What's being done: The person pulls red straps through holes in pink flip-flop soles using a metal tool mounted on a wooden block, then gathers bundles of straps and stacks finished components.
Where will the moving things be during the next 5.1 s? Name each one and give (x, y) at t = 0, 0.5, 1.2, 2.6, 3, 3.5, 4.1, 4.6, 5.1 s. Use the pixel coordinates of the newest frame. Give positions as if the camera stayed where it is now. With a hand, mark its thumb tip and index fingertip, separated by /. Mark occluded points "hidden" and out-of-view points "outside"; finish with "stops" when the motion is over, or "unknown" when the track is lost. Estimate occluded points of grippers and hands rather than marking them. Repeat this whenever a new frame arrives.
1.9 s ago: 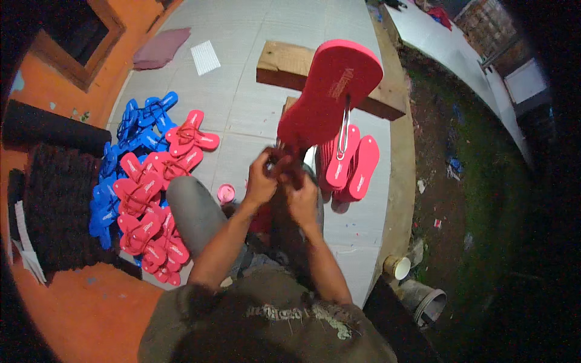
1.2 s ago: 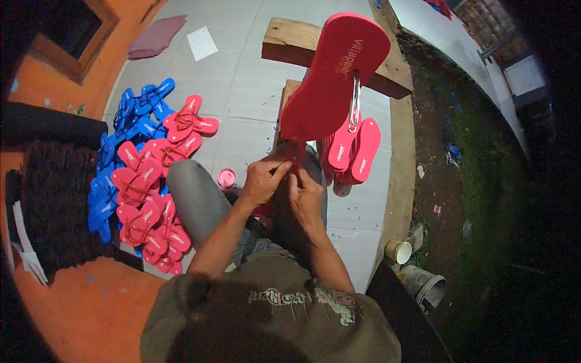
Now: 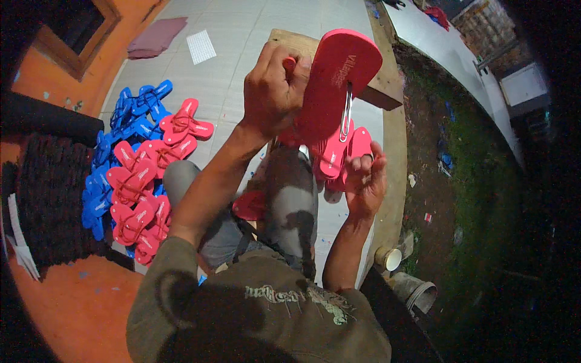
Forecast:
pink flip-flop: (334, 83) (327, 86) (326, 95) (327, 88) (335, 87) (333, 87) (327, 107) (343, 93) (307, 237)
red flip-flop strap: (304, 145) (308, 140) (311, 151) (313, 149) (307, 149) (309, 147) (344, 140) (337, 156) (330, 172)
left hand: (307, 59)/(298, 62) (363, 63)/(340, 52) (366, 54)/(343, 49) (354, 75)/(342, 55) (357, 79)/(343, 55) (353, 80)/(340, 55) (352, 98)/(348, 77) (341, 89)/(332, 64) (338, 176)/(328, 153)
right hand: (388, 163)/(369, 147) (351, 127)/(339, 128) (349, 135)/(340, 155) (353, 140)/(335, 146) (328, 144)/(319, 153) (345, 147)/(327, 150) (371, 124)/(356, 127) (378, 86)/(360, 82) (328, 152)/(331, 137)

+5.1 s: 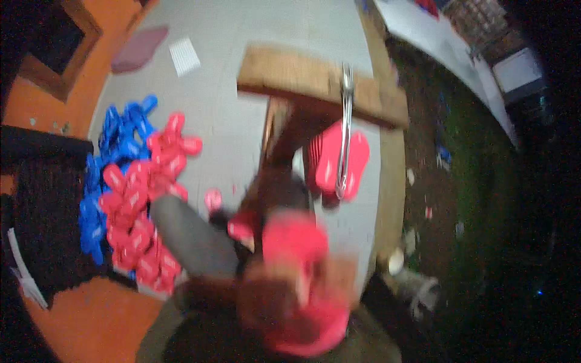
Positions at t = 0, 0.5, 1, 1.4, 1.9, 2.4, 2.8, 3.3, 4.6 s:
pink flip-flop: (301, 281) (344, 241) (344, 217) (365, 134) (341, 140) (354, 135) (359, 167) (321, 235) (276, 242)
red flip-flop strap: (318, 229) (311, 245) (313, 180) (312, 123) (284, 194) (322, 192) (314, 223) (305, 257) (272, 250)
pink flip-flop with red strap: (241, 227) (241, 227) (241, 227) (241, 227) (241, 227) (241, 227) (241, 227) hidden (205, 200)
left hand: (325, 242)/(313, 221) (310, 231)/(316, 211) (325, 234)/(326, 216) (334, 123)/(323, 114) (274, 179)/(272, 171) (324, 191)/(307, 197) (350, 159)/(336, 134) (304, 234)/(295, 213) (194, 207)/(191, 200)
right hand: (315, 207)/(319, 184) (351, 238)/(339, 224) (344, 232)/(352, 226) (346, 142)/(366, 117) (348, 135)/(358, 116) (349, 135)/(355, 111) (351, 166)/(354, 147) (320, 227)/(332, 208) (300, 219)/(304, 209)

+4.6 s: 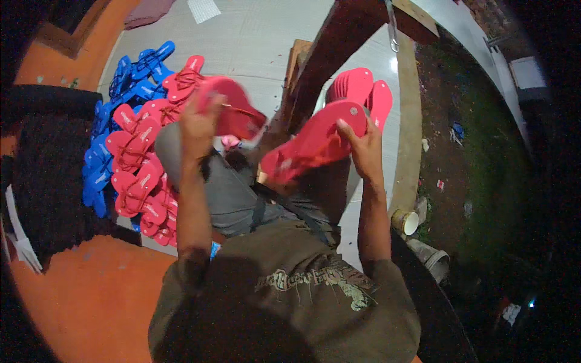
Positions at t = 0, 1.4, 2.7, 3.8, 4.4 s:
pink flip-flop: (313, 143) (294, 193) (206, 92) (125, 112) (125, 112)
red flip-flop strap: (304, 159) (305, 185) hidden hidden hidden
pink flip-flop with red strap: (229, 109) (271, 124) (228, 119) (136, 115) (136, 115)
tied bundles of red straps: hidden hidden (517, 67) (517, 67) (395, 155)
left hand: (222, 97)/(219, 93) (226, 89)/(228, 85) (157, 103)/(169, 92) (188, 110)/(182, 103) (212, 109)/(204, 108)
right hand: (341, 121)/(343, 115) (325, 175)/(329, 166) (324, 166)/(320, 143) (370, 169)/(378, 168) (375, 176)/(392, 171)

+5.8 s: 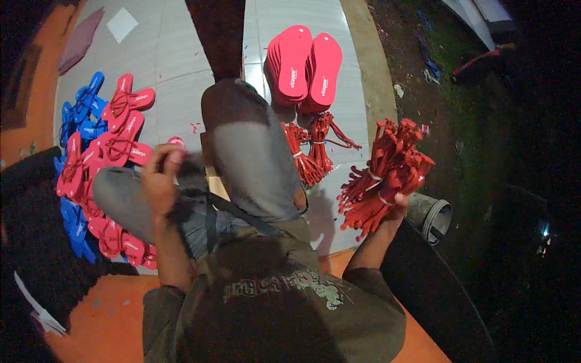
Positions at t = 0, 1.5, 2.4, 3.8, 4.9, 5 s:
tied bundles of red straps: (386, 177) (174, 89) stops
red flip-flop strap: (338, 133) (329, 154) (237, 143) (234, 176) hidden hidden
pink flip-flop sole: (293, 64) (293, 64) (293, 64) (293, 64) (242, 111) (241, 99)
left hand: (189, 158)/(189, 152) (162, 96)/(163, 101) (208, 146)/(212, 128) (228, 141)/(222, 134) (215, 121)/(206, 83) (211, 115)/(200, 75)
right hand: (383, 193)/(384, 162) (335, 174)/(340, 173) (236, 148)/(233, 133) (306, 57)/(307, 57) (249, 97)/(245, 74) (249, 92)/(240, 66)

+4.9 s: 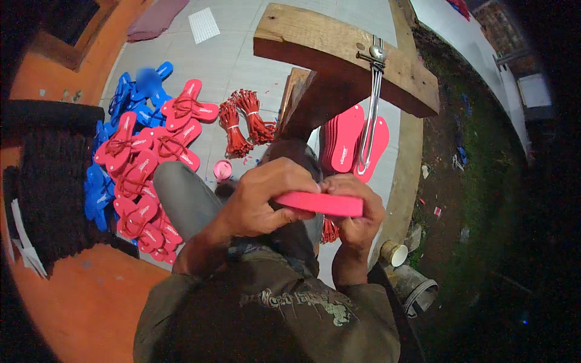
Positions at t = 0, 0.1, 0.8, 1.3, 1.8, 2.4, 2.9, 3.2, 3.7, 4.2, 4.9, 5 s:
pink flip-flop sole: (320, 203) (330, 205) (343, 184) (354, 71) stops
pink flip-flop sole: (373, 147) (373, 147) (373, 147) (374, 144) (319, 197) (342, 210) (345, 188) (360, 185) (360, 91) stops
left hand: (308, 213)/(311, 187) (314, 217)/(319, 195) (323, 195)/(334, 174) (261, 134)/(230, 120) (323, 185)/(312, 168) (326, 210)/(340, 190) (332, 192)/(343, 178) (348, 145)/(333, 113) (221, 112)/(221, 118) (271, 200)/(273, 195) (232, 200)/(240, 201) (216, 186)/(224, 187)
right hand: (333, 205)/(335, 187) (343, 218)/(343, 200) (356, 200)/(372, 187) (373, 145)/(396, 149) (312, 222)/(347, 203) (362, 233)/(359, 213) (380, 206)/(373, 193) (386, 170)/(420, 148) (282, 178)/(289, 169) (284, 175)/(290, 173) (261, 213)/(263, 193) (263, 204)/(265, 189)

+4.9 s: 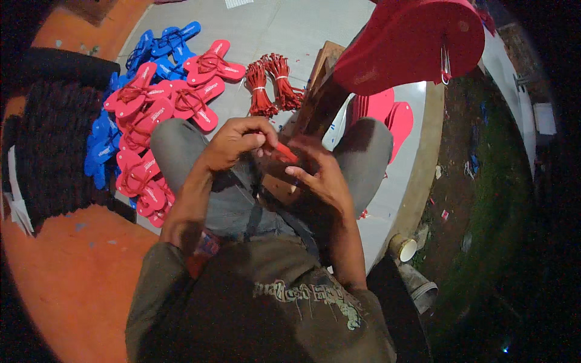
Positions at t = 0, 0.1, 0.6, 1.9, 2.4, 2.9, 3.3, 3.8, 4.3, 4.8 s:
red flip-flop strap: (283, 152) (285, 144) (305, 155) (294, 141) (303, 148) (301, 155) (312, 164) (300, 163) (415, 132) (418, 105)
left hand: (266, 143)/(274, 147) (249, 127)/(257, 130) (284, 171)/(283, 169) (297, 133)/(298, 142) (302, 130)/(304, 140) (304, 141)/(297, 146) (284, 143)/(278, 144) (287, 147)/(283, 141) (308, 148)/(295, 135) (291, 168)/(280, 149)
right hand: (293, 169)/(296, 148) (292, 163)/(295, 148) (305, 143)/(311, 142) (313, 134)/(302, 141) (317, 143)/(300, 149) (304, 157)/(295, 158) (325, 132)/(323, 129) (297, 134)/(301, 134) (418, 120)/(409, 108) (426, 104)/(415, 100)

